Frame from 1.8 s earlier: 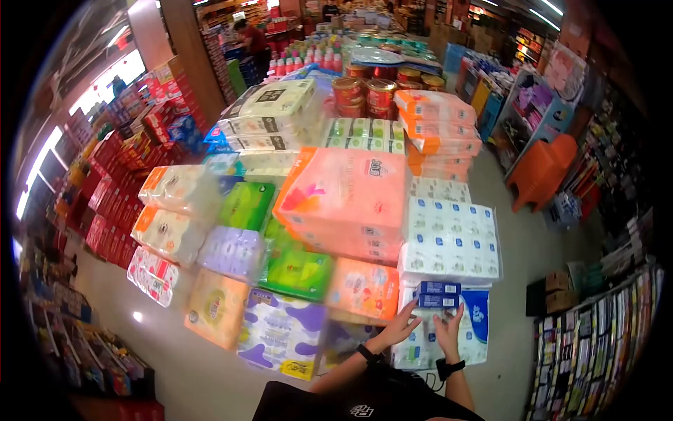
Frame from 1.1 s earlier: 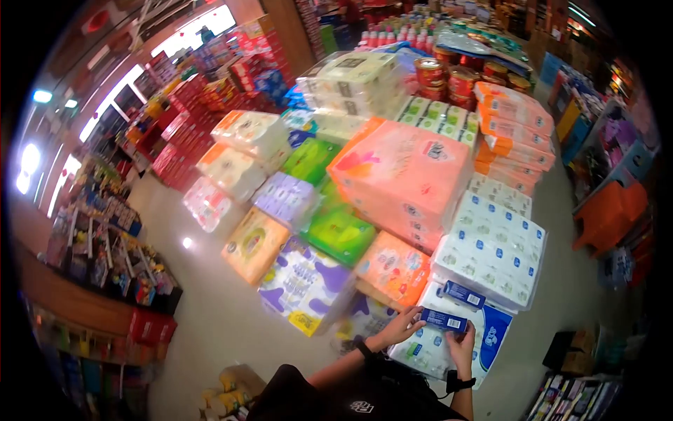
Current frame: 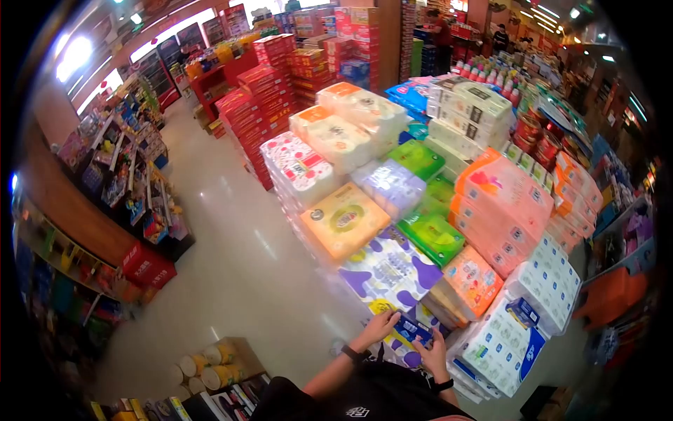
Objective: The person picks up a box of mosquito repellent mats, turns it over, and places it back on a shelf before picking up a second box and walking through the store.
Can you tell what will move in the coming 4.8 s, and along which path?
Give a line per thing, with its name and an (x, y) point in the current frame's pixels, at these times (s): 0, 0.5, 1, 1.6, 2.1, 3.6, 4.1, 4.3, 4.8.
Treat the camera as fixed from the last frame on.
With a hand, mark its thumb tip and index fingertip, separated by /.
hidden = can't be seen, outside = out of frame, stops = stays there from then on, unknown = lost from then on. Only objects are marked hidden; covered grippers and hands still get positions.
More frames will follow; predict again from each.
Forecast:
blue and yellow mosquito mat box: (413, 330) (348, 313) (336, 302) (328, 281) (316, 276) (186, 249) (178, 237) (172, 243) (131, 261)
left hand: (398, 312)/(397, 313) (329, 302)/(328, 305) (316, 296)/(321, 296) (309, 276)/(312, 279) (299, 286)/(297, 268) (184, 260)/(174, 253) (174, 245)/(167, 247) (168, 250)/(163, 254) (131, 271)/(124, 272)
right hand: (415, 341)/(431, 326) (352, 319)/(368, 307) (344, 306)/(358, 291) (335, 284)/(341, 271) (326, 283)/(336, 269) (191, 247)/(193, 229) (184, 233)/(183, 223) (177, 238)/(176, 228) (134, 257)/(131, 246)

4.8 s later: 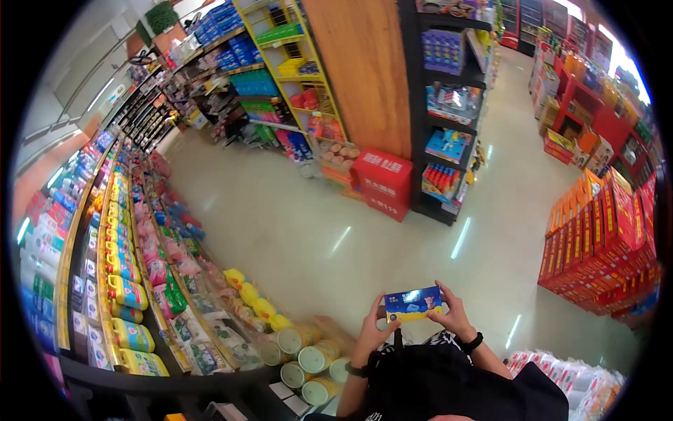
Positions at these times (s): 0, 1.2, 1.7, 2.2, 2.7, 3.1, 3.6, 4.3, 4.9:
blue and yellow mosquito mat box: (413, 304) (341, 185) (333, 165) (298, 141) (302, 126) (300, 98) (298, 69) (304, 73) (304, 73)
left hand: (399, 319)/(382, 291) (331, 195)/(316, 186) (322, 171)/(316, 166) (289, 148)/(283, 143) (294, 130)/(289, 127) (297, 106)/(291, 102) (293, 79)/(289, 68) (299, 87)/(298, 75) (295, 108)/(300, 105)
right hand: (426, 313)/(437, 279) (351, 189)/(357, 170) (341, 170)/(350, 155) (303, 145)/(312, 131) (309, 129)/(318, 119) (305, 98)/(312, 90) (300, 73)/(310, 64) (304, 81)/(312, 76) (299, 117)/(301, 115)

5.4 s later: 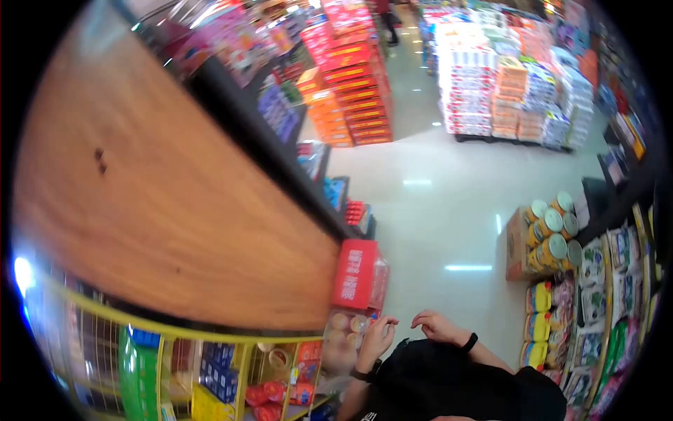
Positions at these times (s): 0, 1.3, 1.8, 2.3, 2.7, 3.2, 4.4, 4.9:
left hand: (393, 322)/(395, 318) (465, 167)/(465, 170) (475, 149)/(476, 150) (501, 117)/(498, 118) (517, 117)/(515, 118) (536, 101)/(535, 101) (573, 92)/(572, 93) (578, 90)/(577, 89)
right hand: (420, 327)/(413, 326) (488, 181)/(485, 181) (491, 159)/(488, 158) (511, 125)/(508, 124) (524, 126)/(521, 125) (543, 107)/(541, 108) (583, 106)/(582, 107) (584, 103)/(583, 105)

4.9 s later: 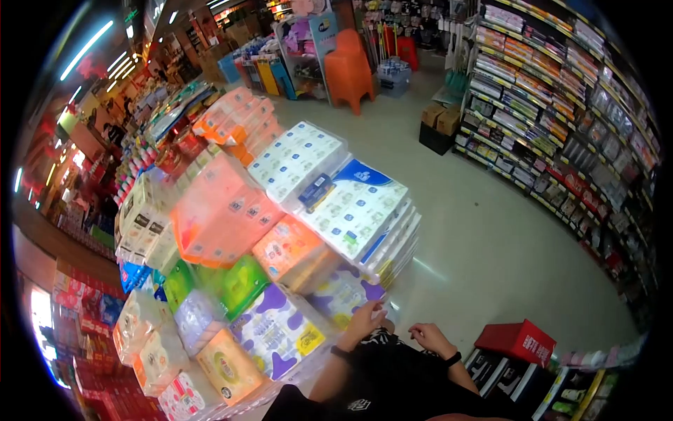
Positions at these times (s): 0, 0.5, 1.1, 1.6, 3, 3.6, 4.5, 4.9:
blue and yellow mosquito mat box: (316, 191) (316, 191) (316, 191) (327, 186) (347, 196) (347, 198) (342, 198) (343, 203)
left hand: (385, 310)/(381, 299) (336, 230)/(316, 220) (319, 202)/(299, 202) (322, 198)/(312, 194) (337, 203)/(328, 199) (337, 203)/(332, 202) (329, 201)/(326, 199) (328, 203)/(328, 203)
right hand: (414, 329)/(410, 327) (391, 244)/(387, 241) (351, 203)/(356, 191) (349, 199)/(358, 182) (363, 190)/(362, 184) (367, 189)/(363, 188) (361, 193)/(356, 183) (362, 199)/(357, 189)

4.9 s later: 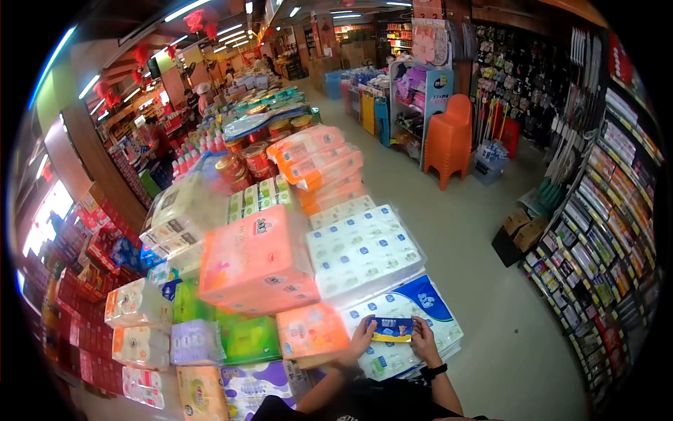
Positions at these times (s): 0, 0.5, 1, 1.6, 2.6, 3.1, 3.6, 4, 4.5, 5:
blue and yellow mosquito mat box: (391, 329) (391, 348) (400, 361) (420, 407) outside outside outside outside hidden hidden
left hand: (375, 320)/(375, 315) (373, 338)/(371, 332) (391, 366)/(373, 350) (423, 419)/(392, 408) outside outside outside unknown
right hand: (412, 330)/(412, 316) (409, 350)/(410, 334) (420, 354)/(416, 346) (432, 386)/(416, 390) outside outside outside outside unknown

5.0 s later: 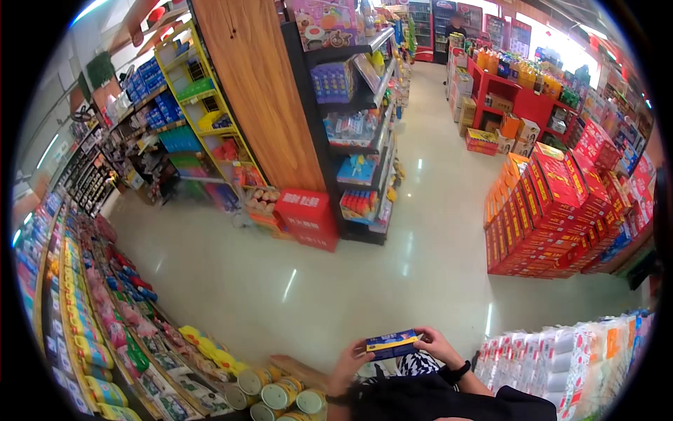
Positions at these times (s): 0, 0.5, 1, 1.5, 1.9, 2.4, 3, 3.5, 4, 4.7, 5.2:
blue and yellow mosquito mat box: (393, 344) (379, 277) (352, 235) (273, 209) (234, 202) (222, 179) (227, 156) (227, 149) (219, 128) (223, 127) (226, 126)
left hand: (373, 352)/(368, 337) (362, 291)/(352, 281) (339, 251)/(326, 251) (263, 229)/(249, 229) (230, 229)/(213, 229) (214, 202)/(201, 200) (218, 170)/(212, 167) (217, 155)/(216, 148) (212, 139)/(211, 130) (219, 136)/(219, 126) (221, 134)/(221, 124)
right hand: (413, 342)/(413, 329) (397, 266)/(397, 252) (366, 226)/(363, 214) (285, 195)/(289, 186) (245, 187)/(248, 177) (232, 164)/(237, 161) (234, 147)/(239, 146) (236, 152)/(239, 144) (222, 134)/(220, 124) (217, 138)/(220, 127) (220, 139)/(223, 127)

